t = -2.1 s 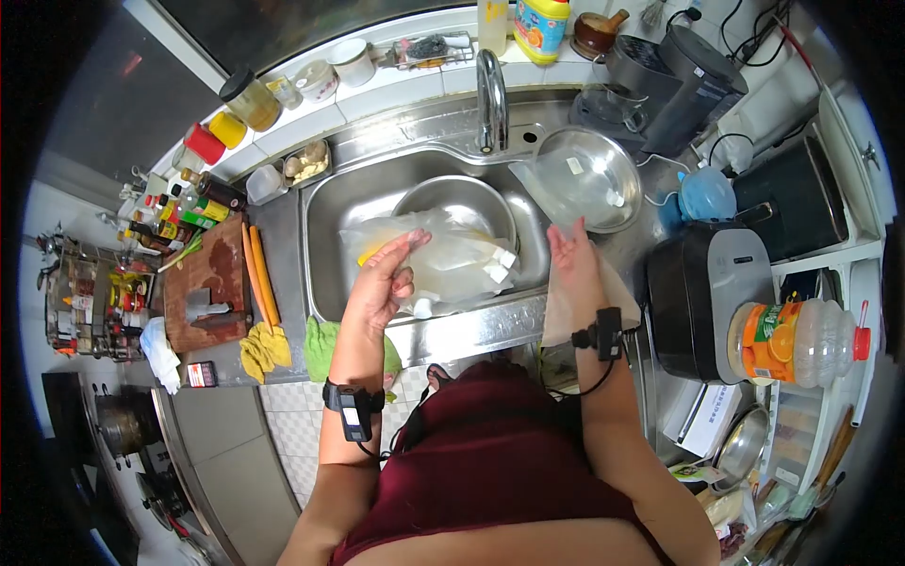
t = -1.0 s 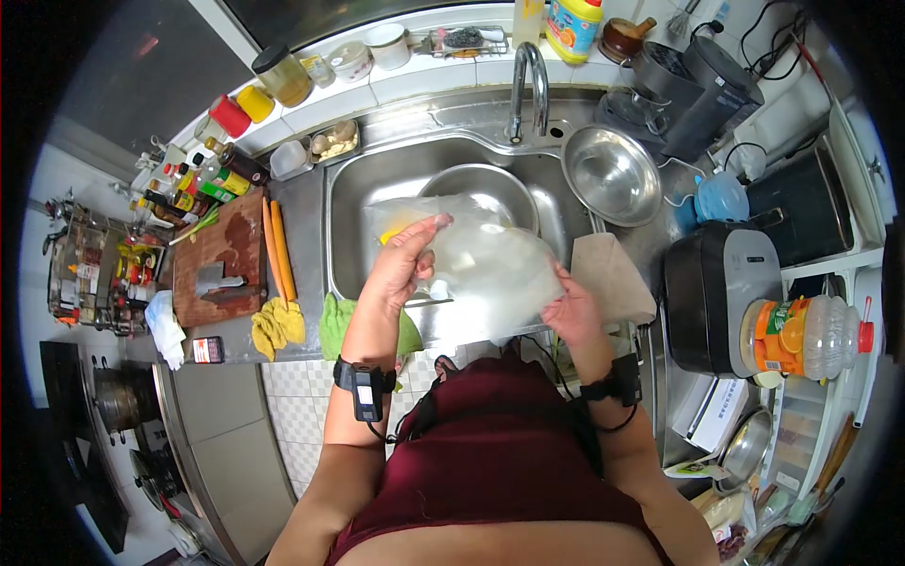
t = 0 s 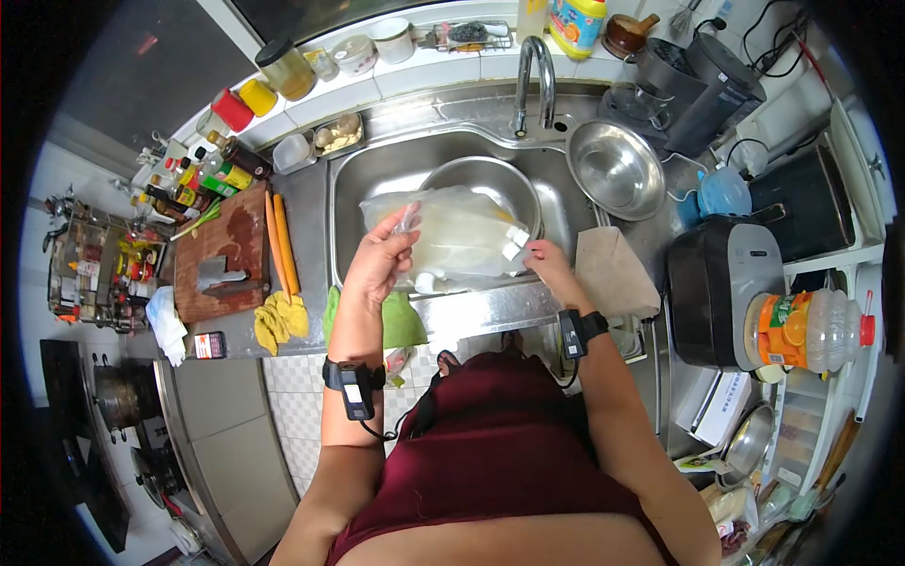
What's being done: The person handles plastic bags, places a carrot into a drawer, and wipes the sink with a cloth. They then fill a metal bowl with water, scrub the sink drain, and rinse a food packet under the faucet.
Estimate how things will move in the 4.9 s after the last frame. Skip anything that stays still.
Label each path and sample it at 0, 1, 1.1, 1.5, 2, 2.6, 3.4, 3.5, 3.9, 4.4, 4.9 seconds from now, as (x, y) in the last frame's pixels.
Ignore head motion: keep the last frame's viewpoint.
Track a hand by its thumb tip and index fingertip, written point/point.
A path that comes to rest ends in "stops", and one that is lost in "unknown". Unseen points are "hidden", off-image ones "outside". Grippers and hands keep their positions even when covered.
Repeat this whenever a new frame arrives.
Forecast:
clear plastic pouch with white labels: (460, 236) (410, 245) (410, 243) (378, 250) (386, 240) (409, 210) hidden hidden hidden hidden hidden
translucent plastic bag with yellow logo: (445, 235) (400, 245) (404, 245) (367, 253) (371, 239) (400, 210) (523, 251) (539, 254) (632, 232) (716, 192) (722, 185)
left hand: (411, 233)/(413, 209) (360, 290)/(340, 274) (349, 275)/(339, 264) (265, 240)/(265, 214) (247, 211)/(257, 174) (262, 184)/(289, 143) (481, 216)/(502, 138) (488, 223)/(519, 139) (532, 199)/(564, 148) (557, 193)/(567, 187) (673, 217)/(664, 217)
right hand: (527, 259)/(530, 245) (497, 227)/(500, 231) (498, 210)/(500, 217) (478, 188)/(496, 170) (503, 172)/(506, 146) (528, 130)/(528, 98) (488, 217)/(508, 185) (521, 202)/(531, 185) (680, 174)/(681, 168) (783, 161)/(778, 159) (789, 171)/(783, 153)

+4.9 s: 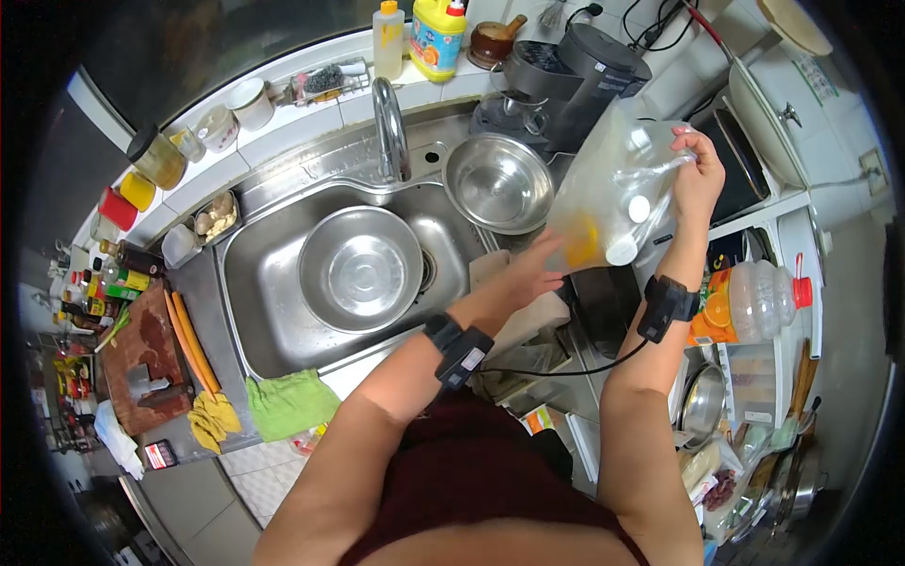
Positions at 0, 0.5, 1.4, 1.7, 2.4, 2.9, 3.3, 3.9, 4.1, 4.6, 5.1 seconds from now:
translucent plastic bag with yellow logo: (608, 191) (598, 185) (607, 185) (597, 184) (583, 194) stops
left hand: (559, 239)/(551, 235) (560, 233)/(554, 230) (548, 208)/(545, 194) (538, 227)/(523, 220) (345, 313)/(352, 301) (280, 390)/(284, 379) (281, 401)/(283, 388) (295, 389)/(293, 380) (295, 392)/(293, 381) (287, 422)/(290, 408) (260, 488)/(265, 478)
right hand: (686, 160)/(676, 144) (657, 178)/(653, 162) (669, 212)/(670, 220) (668, 201)/(686, 192) (353, 298)/(350, 299) (283, 375)/(283, 376) (289, 396)/(291, 398) (308, 395)/(307, 389) (315, 391)/(312, 383) (315, 397)/(316, 387) (270, 479)/(273, 479)

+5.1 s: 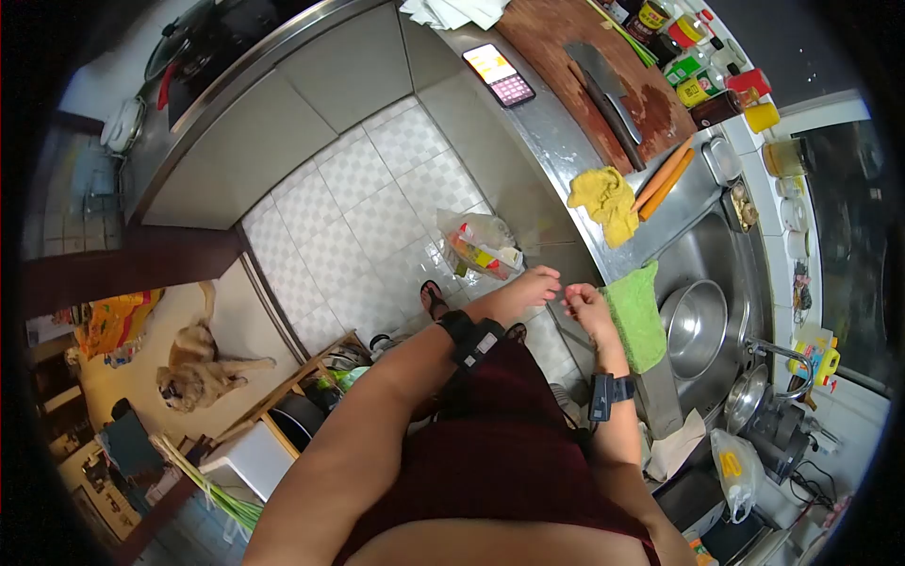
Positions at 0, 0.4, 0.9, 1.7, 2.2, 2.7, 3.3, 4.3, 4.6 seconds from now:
pale orange carrot: (662, 174) (662, 174) (662, 174) (662, 174) (662, 174) (662, 174) (674, 168) (569, 459) (533, 483)
deep orange carrot: (667, 184) (667, 184) (667, 184) (667, 184) (667, 184) (667, 184) (680, 181) (547, 457) (542, 473)
left hand: (557, 281)/(557, 278) (533, 263)/(536, 265) (551, 212)/(554, 213) (491, 149)/(499, 158) (508, 185)/(514, 195) (574, 203)/(576, 211) (624, 193)/(627, 198) (541, 475)/(535, 465) (521, 481)/(514, 474)
right hand: (571, 295)/(566, 294) (542, 281)/(538, 280) (554, 230)/(544, 229) (472, 160)/(465, 161) (492, 189)/(482, 188) (591, 212)/(597, 220) (654, 196)/(667, 204) (529, 459)/(529, 457) (523, 482)/(516, 467)

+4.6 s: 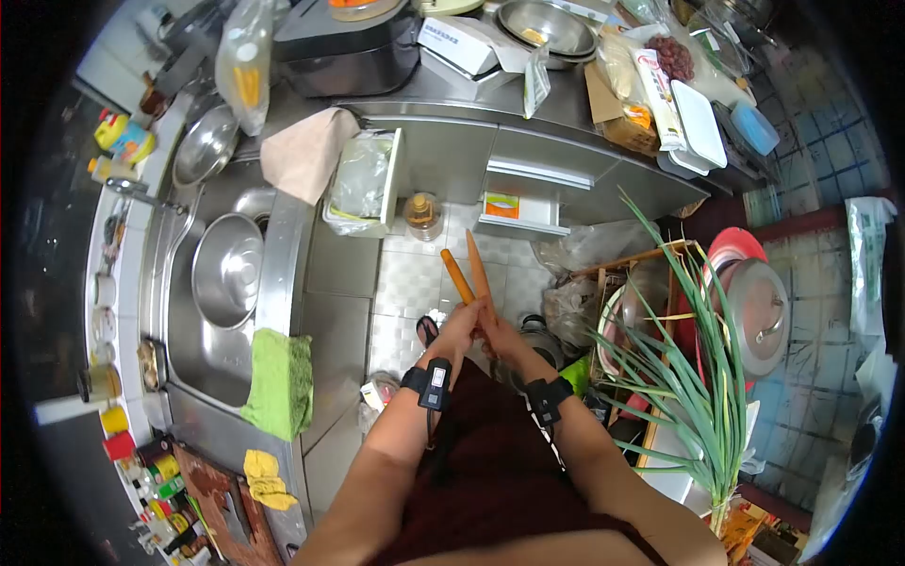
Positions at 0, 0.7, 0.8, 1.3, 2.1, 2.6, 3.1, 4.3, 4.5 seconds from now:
pale orange carrot: (478, 272) (518, 208) (520, 206) hidden hidden hidden hidden hidden hidden
deep orange carrot: (458, 279) (524, 214) (527, 211) (520, 202) hidden hidden hidden hidden hidden
left hand: (484, 297)/(487, 304) (514, 224)/(517, 230) (515, 219)/(518, 224) (511, 216)/(513, 223) (502, 215)/(500, 215) (443, 246)/(452, 247) (358, 336)/(363, 330) (257, 440)/(258, 431) (260, 455)/(259, 445)
right hand: (480, 312)/(475, 325) (522, 231)/(532, 231) (524, 225)/(535, 226) (526, 209)/(543, 202) (522, 216)/(523, 213) (448, 250)/(443, 251) (430, 292)/(428, 292) (278, 406)/(258, 422) (274, 403)/(259, 423)

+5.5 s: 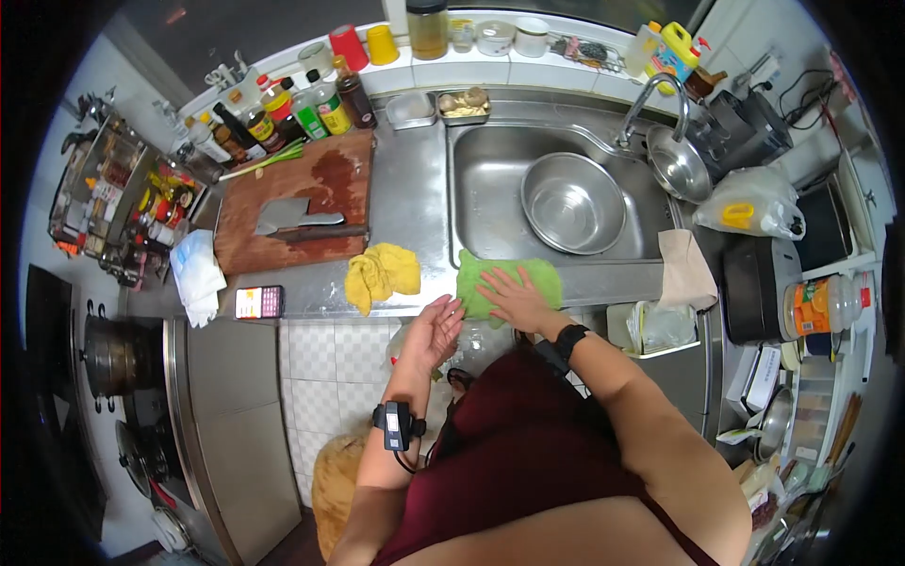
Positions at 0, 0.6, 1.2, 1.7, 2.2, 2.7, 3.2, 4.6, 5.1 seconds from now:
large metal bowl: (573, 204) (573, 204) (572, 205) (576, 203) (574, 205) (572, 208) (572, 202) (579, 204) (536, 178)
chrome gooseneck faucet: (658, 96) (658, 96) (658, 96) (666, 95) (640, 105) stops
left hand: (439, 304)/(448, 297) (533, 250)/(539, 246) (545, 227)/(535, 234) (550, 225)/(553, 229) (547, 227)/(548, 232) (547, 227)/(546, 232) (551, 215)/(545, 220) (557, 228)/(552, 233) (541, 230)/(549, 229)
right hand: (494, 314)/(480, 286) (584, 234)/(581, 225) (678, 163)/(670, 156) (659, 148)/(680, 136) (620, 132)/(634, 117) (620, 194)/(630, 187) (622, 204)/(620, 207) (632, 186)/(632, 188) (585, 164)/(585, 159)

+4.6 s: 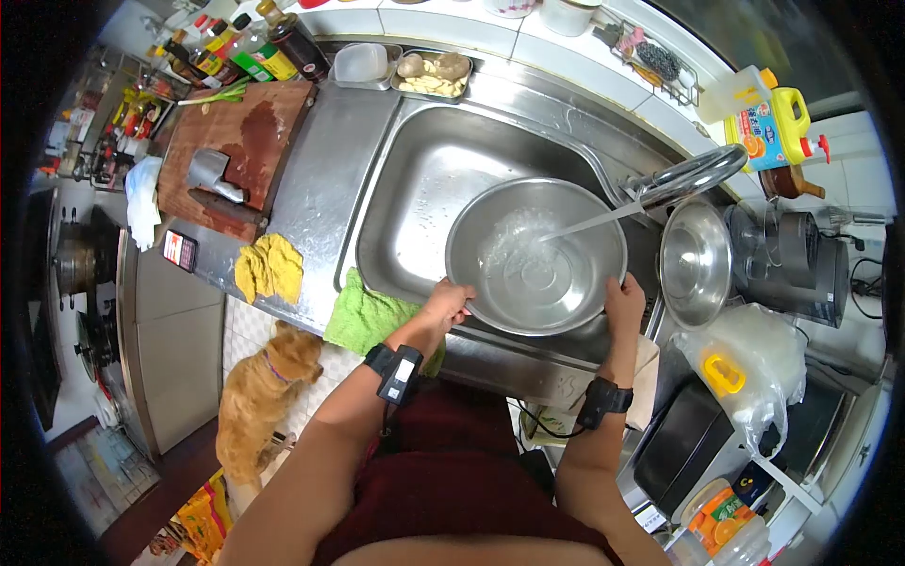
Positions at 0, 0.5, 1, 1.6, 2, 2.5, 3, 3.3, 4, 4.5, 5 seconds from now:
green cloth: (376, 323) (376, 323) (376, 323) (376, 323) (376, 323) (376, 323) (376, 323) (376, 323) (376, 323) (382, 331) (451, 326)
large metal bowl: (536, 256) (479, 212) (514, 230) (539, 250) (538, 257) (530, 256) (533, 260) (532, 258) (511, 248) (478, 251) (458, 191)
left hand: (475, 289)/(471, 289) (449, 287)/(461, 289) (468, 296)/(476, 301) (484, 297)/(482, 300) (482, 292)/(481, 290) (479, 293)/(475, 294) (476, 294)/(477, 295) (476, 291)/(475, 290) (463, 286)/(460, 288) (431, 286)/(429, 294) (420, 246)/(421, 252)
right hand: (610, 276)/(611, 274) (535, 239)/(548, 223) (583, 255)/(586, 245) (634, 296)/(593, 292) (617, 291)/(587, 293) (608, 288)/(589, 287) (634, 223)/(639, 212) (612, 188)/(624, 171) (565, 316)/(560, 315) (408, 361)/(413, 344) (478, 292)/(473, 277)

